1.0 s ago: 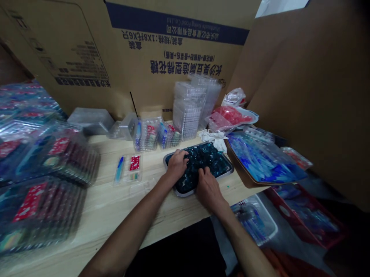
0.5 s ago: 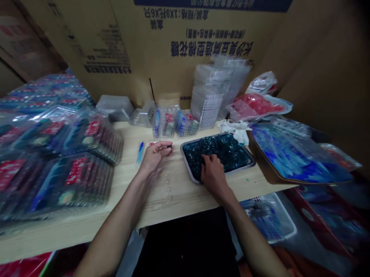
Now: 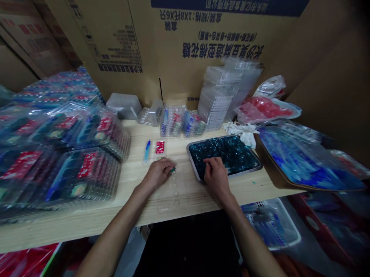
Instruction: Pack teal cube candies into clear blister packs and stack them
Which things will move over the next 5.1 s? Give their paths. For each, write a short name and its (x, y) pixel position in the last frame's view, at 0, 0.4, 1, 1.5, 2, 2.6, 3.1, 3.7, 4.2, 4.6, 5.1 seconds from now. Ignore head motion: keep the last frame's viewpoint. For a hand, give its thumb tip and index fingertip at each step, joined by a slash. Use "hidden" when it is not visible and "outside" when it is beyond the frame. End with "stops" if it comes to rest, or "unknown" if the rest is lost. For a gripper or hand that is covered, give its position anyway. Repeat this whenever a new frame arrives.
clear blister tray for candies: (168, 190) (168, 190) (169, 192) (172, 191) (172, 191) (174, 188) (176, 179) (176, 179) (176, 179) (178, 184) (168, 177)
teal cube candy: hidden (181, 179) (181, 177) (180, 170) (178, 171) stops
teal cube candy: hidden hidden hidden hidden hidden hidden hidden (202, 160) (178, 174) hidden hidden
left hand: (172, 167)/(176, 168) (172, 169)/(177, 169) (173, 173)/(179, 174) (181, 171)/(180, 167) (175, 174)/(175, 170) (177, 177)/(183, 177) (204, 167)/(204, 167) (203, 160)/(205, 157) (176, 173)/(179, 169) (178, 175)/(181, 176) (184, 176)/(185, 172)
right hand: (210, 164)/(204, 161) (183, 183)/(179, 173) (181, 183)/(178, 174) (183, 179)/(181, 166) (185, 183)/(175, 174) (187, 184)/(180, 178) (220, 173)/(218, 167) (219, 172)/(214, 168) (219, 169)/(214, 165) (192, 180)/(188, 177) (186, 183)/(183, 174)

